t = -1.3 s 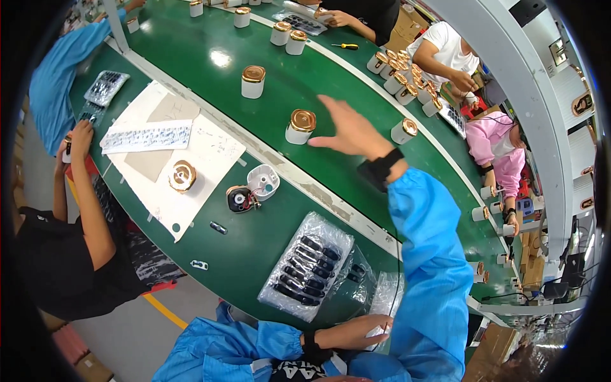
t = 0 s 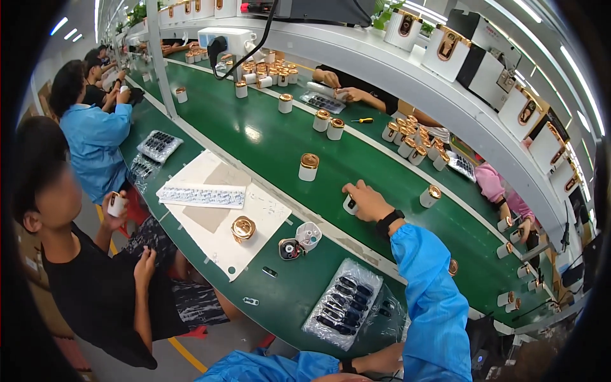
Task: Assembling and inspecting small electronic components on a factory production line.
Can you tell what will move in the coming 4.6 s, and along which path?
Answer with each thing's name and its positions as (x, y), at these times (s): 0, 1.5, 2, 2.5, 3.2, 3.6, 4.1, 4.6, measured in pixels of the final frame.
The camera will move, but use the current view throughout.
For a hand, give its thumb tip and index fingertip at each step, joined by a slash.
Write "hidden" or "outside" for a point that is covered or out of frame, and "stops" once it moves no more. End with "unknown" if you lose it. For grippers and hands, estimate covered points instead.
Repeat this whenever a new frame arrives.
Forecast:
white canister with gold lid: (352, 202) (419, 248) stops
left hand: (411, 361)/(425, 349) (413, 355)/(416, 351) (412, 356)/(416, 351) (415, 362)/(420, 355) (401, 359)/(406, 353) (399, 360)/(400, 353) stops
right hand: (358, 213)/(345, 190) (352, 304)/(368, 292) (352, 303)/(367, 292) (373, 271)/(378, 275) (358, 277)/(360, 282) (336, 308)/(346, 298) stops

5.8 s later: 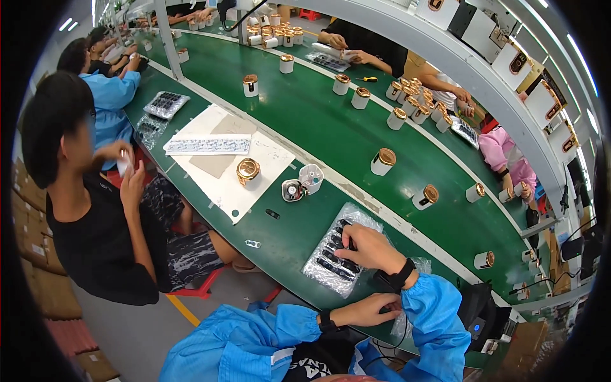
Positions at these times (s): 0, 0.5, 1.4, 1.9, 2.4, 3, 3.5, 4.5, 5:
left hand: (399, 315)/(400, 309) (396, 313)/(397, 308) (393, 317)/(403, 308) (392, 319)/(401, 311) (386, 306)/(391, 304) (392, 234)/(395, 231) (363, 126)/(328, 100) unknown
right hand: (337, 255)/(350, 244) (335, 255)/(349, 244) (333, 256)/(349, 246) (332, 256)/(347, 246) (332, 254)/(344, 246) (349, 248)/(345, 242) (342, 223)/(349, 222) (330, 219)/(336, 219) (356, 220)/(359, 220)

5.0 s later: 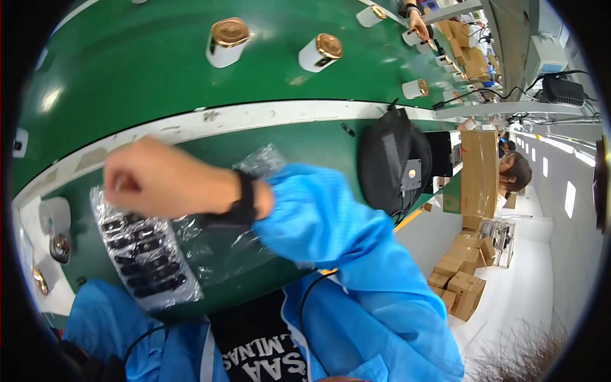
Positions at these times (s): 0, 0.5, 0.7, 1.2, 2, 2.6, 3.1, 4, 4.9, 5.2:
plastic-wrapped stack of black panels: (145, 250) (145, 250) (145, 250) (145, 250) (146, 243) (114, 271) (135, 260) stops
folded clear plastic wrap: (261, 162) (261, 162) (280, 214) (287, 207) (284, 202) (305, 205) (304, 215) (301, 212) (287, 286) (287, 286)
small black oval panel: hidden (183, 212) (183, 212) (183, 212) (183, 212) (183, 212) (183, 212) (183, 212) (260, 203) (261, 207)
right hand: (116, 201)/(122, 191) (274, 206)/(291, 163) (276, 213)/(303, 168) (282, 201)/(306, 165) (267, 201)/(300, 161) (296, 177)/(309, 148) (319, 182)/(303, 166) (324, 180)/(322, 170) (279, 185)/(278, 179) (283, 185)/(280, 178)

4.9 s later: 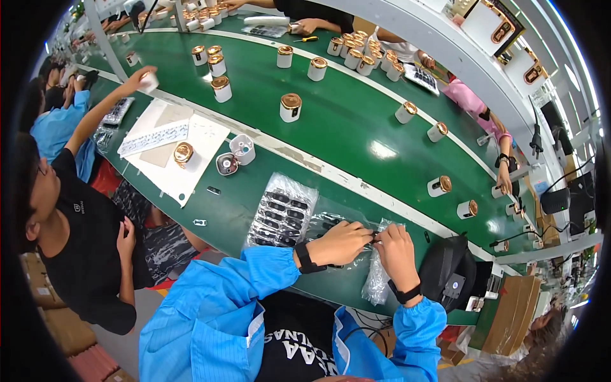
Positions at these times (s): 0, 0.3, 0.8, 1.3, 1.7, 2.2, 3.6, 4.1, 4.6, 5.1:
white canister with gold lid: (217, 65) (217, 65) (217, 65) (217, 65) (217, 65) (232, 70) (332, 217) (323, 220) (328, 230) (332, 236)
small black oval panel: (374, 235) (374, 237) (382, 227) (363, 229) hidden hidden hidden (348, 210) (352, 225) (334, 223)
left hand: (362, 249)/(370, 238) (362, 247)/(369, 237) (381, 242)/(389, 230) (366, 245)/(376, 227) (370, 286)/(384, 270) (338, 262)/(350, 243) (315, 197)/(347, 198) (310, 196)/(340, 206) (316, 201)/(349, 217) (322, 205)/(350, 222)
right hand: (378, 244)/(381, 239) (380, 245)/(382, 239) (397, 226)/(397, 222) (362, 99)/(353, 100) (257, 72)/(272, 61) (235, 76)/(251, 70) (360, 208)/(358, 197) (355, 220)/(354, 207) (356, 232)/(359, 220) (342, 231)/(344, 223)

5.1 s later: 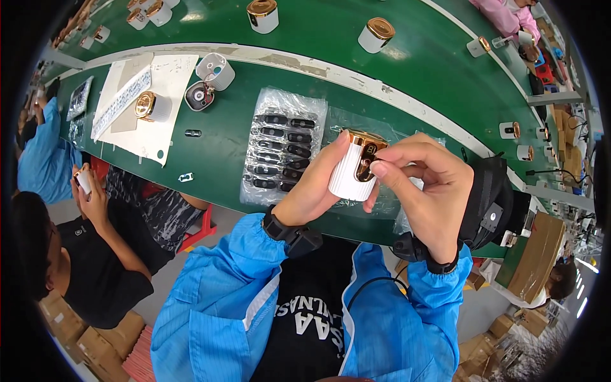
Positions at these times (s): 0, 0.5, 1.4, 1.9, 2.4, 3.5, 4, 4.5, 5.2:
white canister with gold lid: (357, 165) (356, 173) (362, 33) (407, 44) (475, 73) stops
white canister with gold lid: outside outside outside outside (362, 163) (386, 128) (393, 164) (398, 172) (393, 170)
small black oval panel: (367, 160) (363, 180) hidden hidden hidden hidden hidden hidden hidden
small black oval panel: hidden hidden hidden hidden hidden (408, 148) (422, 155) (441, 165) (433, 205)
left hand: (340, 126)/(383, 148) (342, 132)/(382, 139) (367, 154)/(367, 113) (407, 206)/(421, 177) (313, 88)/(369, 96) (383, 96)/(404, 112) (386, 108)/(426, 118) (400, 121)/(430, 127) (395, 121)/(422, 130)
right hand: (377, 168)/(378, 155) (375, 162)/(376, 134) (363, 35)/(353, 10) outside (369, 122)/(333, 88) (422, 160)/(423, 156) (430, 166)/(435, 156) (438, 168)/(441, 151) (427, 211)/(419, 184)

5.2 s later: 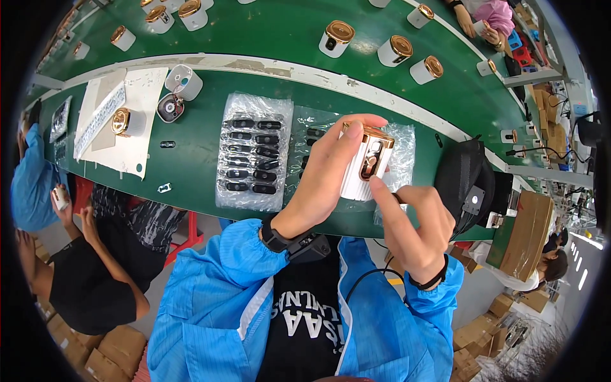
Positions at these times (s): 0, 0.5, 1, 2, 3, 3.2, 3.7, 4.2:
white canister with gold lid: (366, 162) (368, 170) (367, 173) (364, 183) (349, 19) (351, 28) (368, 30) (402, 36)
white canister with gold lid: hidden hidden hidden hidden outside outside (310, 40) (333, 100)
small black oval panel: (396, 198) (393, 196) (390, 194) (370, 178) hidden hidden hidden hidden
left hand: (351, 119)/(384, 124) (347, 121)/(386, 128) (350, 123)/(383, 127) (363, 139)/(371, 120) (328, 127)/(313, 85) (323, 141)/(320, 107) (285, 89)/(285, 71) (316, 81)/(341, 93)
right hand: (392, 203)/(378, 179) (384, 211)/(372, 186) (395, 196)/(394, 178) (380, 169)/(381, 143) (351, 36)/(345, 10) (347, 34)/(342, 9) (305, 32)/(313, 20) (350, 143)/(351, 135)

